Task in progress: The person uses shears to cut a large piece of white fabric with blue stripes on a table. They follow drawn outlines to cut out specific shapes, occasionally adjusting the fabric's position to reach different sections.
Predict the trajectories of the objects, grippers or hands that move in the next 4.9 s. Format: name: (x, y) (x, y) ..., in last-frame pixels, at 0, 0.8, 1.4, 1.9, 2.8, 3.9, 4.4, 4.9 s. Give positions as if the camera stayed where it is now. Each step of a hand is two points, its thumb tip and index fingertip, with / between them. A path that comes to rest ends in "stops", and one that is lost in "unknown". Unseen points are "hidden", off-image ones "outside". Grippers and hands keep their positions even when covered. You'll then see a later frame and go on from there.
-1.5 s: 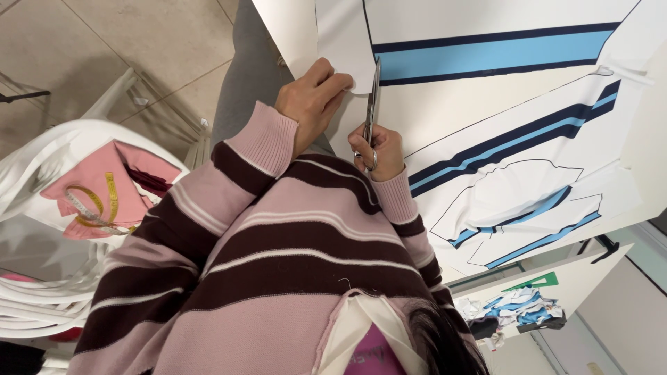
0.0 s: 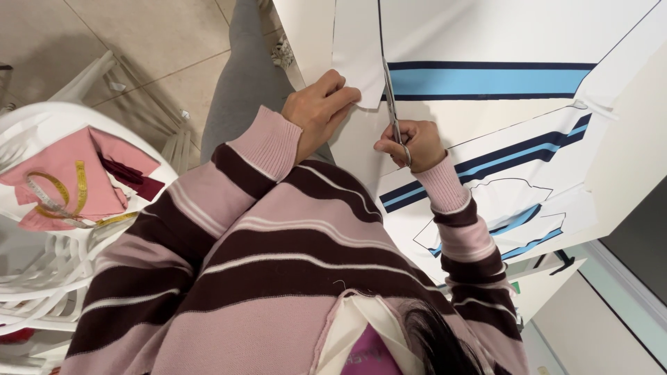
metal shears: (394, 115) (393, 102) (395, 95) (397, 92) (399, 83) (410, 82) (392, 93) (315, 115)
white fabric panel with wide blue stripe: (479, 50) (480, 53) (481, 54) (482, 55) (480, 55) (498, 6) outside (431, 21)
left hand: (352, 107)/(354, 97) (353, 109)/(357, 99) (354, 113)/(360, 102) (356, 115)/(359, 105) (355, 119)/(362, 110) outside outside (304, 47)/outside
right hand: (375, 144)/(387, 148) (372, 134)/(383, 137) (375, 124)/(383, 130) (376, 123)/(386, 129) (378, 112)/(390, 118) (370, 111)/(380, 103) (362, 99)/(384, 82) (305, 130)/(300, 136)

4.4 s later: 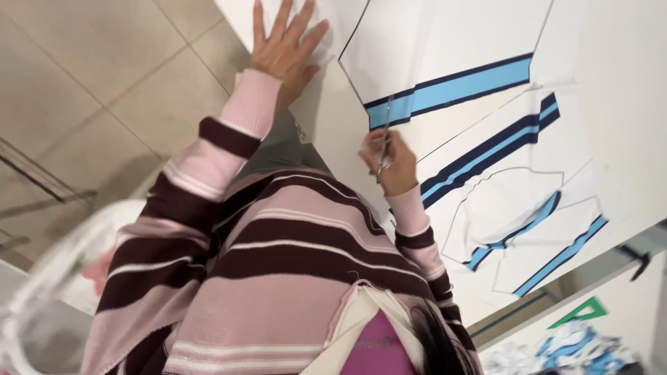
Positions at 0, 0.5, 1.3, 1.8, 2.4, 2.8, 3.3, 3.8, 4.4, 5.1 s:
metal shears: (385, 144) (323, 171) (332, 164) (333, 166) (334, 167) (339, 153) (338, 158) (345, 147) (346, 147) (350, 141)
white fabric panel with wide blue stripe: (438, 50) (406, 91) (389, 105) (389, 107) (392, 109) (391, 106) stops
left hand: (312, 63)/(324, 20) (311, 118)/(324, 79) (319, 125)/(319, 82) stops
right hand: (361, 151)/(377, 136) (315, 184)/(311, 190) (313, 178)/(318, 182) (314, 179)/(318, 185) (316, 179)/(319, 187) (320, 165)/(320, 173) (319, 169)/(322, 179) (327, 157)/(326, 167) (331, 159)/(330, 171) (333, 156)/(335, 167)

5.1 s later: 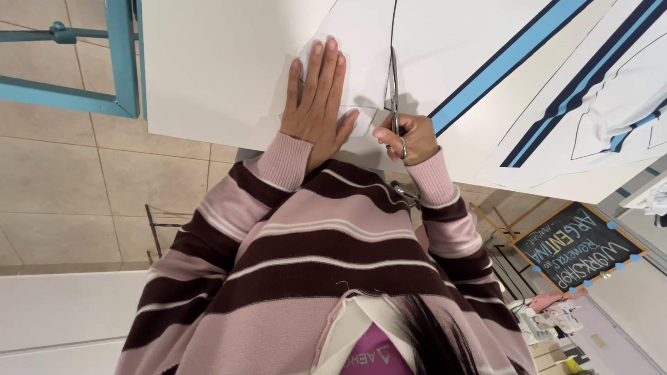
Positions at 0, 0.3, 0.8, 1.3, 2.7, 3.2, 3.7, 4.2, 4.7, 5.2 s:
metal shears: (395, 104) (396, 90) (397, 92) (399, 75) (401, 55) (406, 36) (406, 37) (472, 99) (495, 143) (645, 60)
white fabric panel with wide blue stripe: (444, 50) (446, 48) (445, 45) (449, 43) (457, 37) (465, 39) (463, 41) (488, 35) (498, 69) (479, 54)
left hand: (354, 108)/(337, 55) (354, 109)/(338, 57) (355, 109)/(338, 57) (356, 111)/(338, 58) (360, 112)/(342, 56) (361, 115)/(345, 59) (363, 113)/(347, 57) (362, 133)/(373, 84) (512, 6)/outside outside
right hand: (376, 131)/(383, 138) (379, 115)/(380, 125) (379, 116)/(385, 125) (379, 100)/(382, 114) (379, 77)/(382, 96) (384, 57)/(380, 83) (383, 56)/(384, 85) (444, 105)/(481, 95) (481, 139)/(513, 137) (624, 43)/outside

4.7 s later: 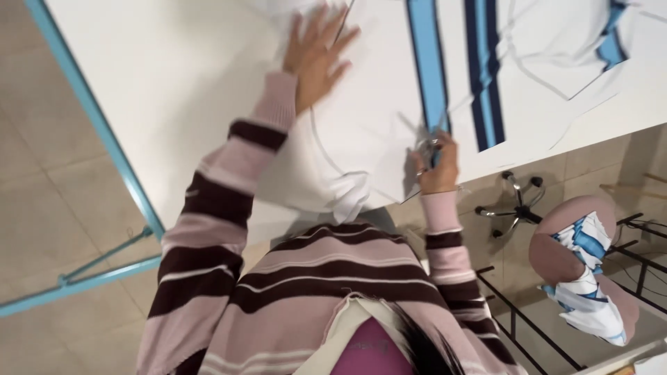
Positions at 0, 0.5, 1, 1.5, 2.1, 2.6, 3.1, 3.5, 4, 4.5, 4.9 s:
metal shears: (431, 144) (527, 12) outside (415, 114) (377, 152) (368, 149) (363, 148) (363, 148) (361, 144) (361, 143) (357, 140)
white fabric panel with wide blue stripe: (377, 99) (341, 102) (331, 63) (351, 72) (374, 81) (373, 88) (371, 88) (371, 87) (374, 85) stops
white fabric with narrow stripes and small outlines: (547, 57) (546, 58) outside (540, 14) stops
left hand: (345, 66)/(354, 31) (288, 19)/outside outside (358, 181)/(352, 157) (351, 177)/(349, 164) (357, 184)/(354, 180) (357, 185)/(354, 180) (358, 187)/(356, 182) (357, 188)/(353, 186) stops
right hand: (419, 147)/(442, 131) (498, 14)/outside outside (408, 122)/(417, 104) (382, 173)/(379, 169) (369, 172)/(377, 169) (364, 172)/(376, 170) (364, 175)/(377, 174) (360, 169)/(368, 170) (358, 168)/(368, 169) (355, 164)/(363, 167)

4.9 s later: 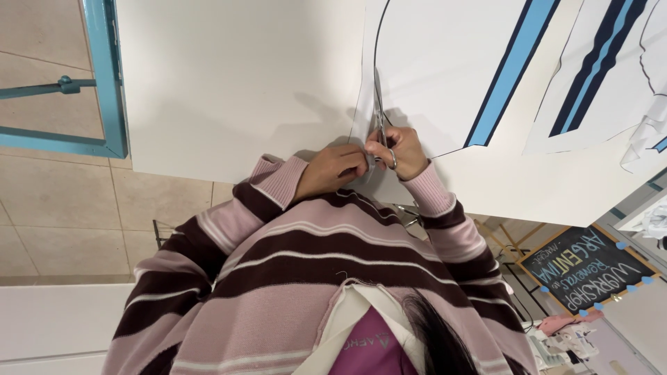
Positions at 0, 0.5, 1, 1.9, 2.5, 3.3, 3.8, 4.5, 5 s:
metal shears: (380, 119) (379, 111) (378, 109) (381, 100) (470, 141) (375, 167) (382, 145) (379, 144) (381, 131)
white fabric panel with wide blue stripe: (443, 69) (443, 69) (444, 68) (446, 68) (455, 76) (461, 113) (455, 114) (455, 111) (453, 107)
left hand: (358, 174)/(355, 173) (356, 176)/(353, 174) (357, 175)/(356, 174) (356, 175)/(355, 173) (370, 115)/(376, 49) (366, 138)/(370, 134) (368, 148)/(374, 144) stops
right hand: (366, 145)/(370, 150) (363, 137)/(368, 142) (363, 133)/(366, 143) (366, 120)/(368, 132) (435, 142)/(481, 133) (366, 190)/(363, 181) (369, 163)/(365, 162) (364, 165)/(365, 172) (366, 149)/(361, 155)

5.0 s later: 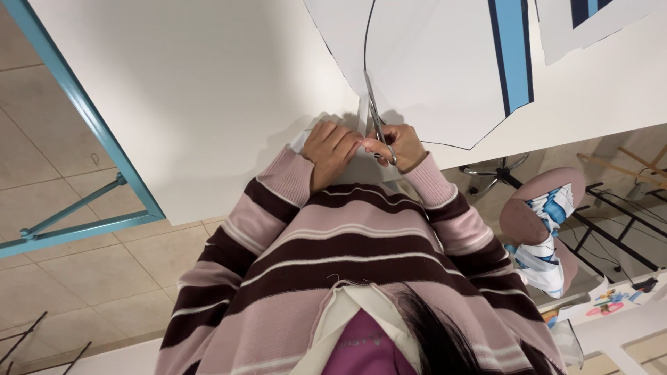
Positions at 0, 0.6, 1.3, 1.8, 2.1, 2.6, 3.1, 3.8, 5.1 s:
metal shears: (376, 119) (376, 115) (374, 106) (375, 110) (465, 111) (503, 112) (402, 163) (395, 145) (392, 129)
white fabric panel with wide blue stripe: (431, 65) (435, 63) (436, 59) (437, 56) (425, 43) (448, 62) (449, 73) (453, 80) (452, 73)
left hand: (356, 144)/(358, 138) (354, 146)/(358, 138) (353, 143)/(358, 135) (341, 136)/(342, 129) (309, 33)/outside (383, 40)/outside (373, 141)/(371, 123) (359, 149)/(373, 138) (364, 155)/(374, 148)
right hand: (364, 143)/(368, 149) (363, 138)/(370, 150) (360, 127)/(363, 139) (362, 134)/(366, 141) (437, 111)/(465, 90) (468, 113)/(527, 91) (400, 184)/(400, 176) (385, 163)/(384, 161) (381, 149)/(383, 156)

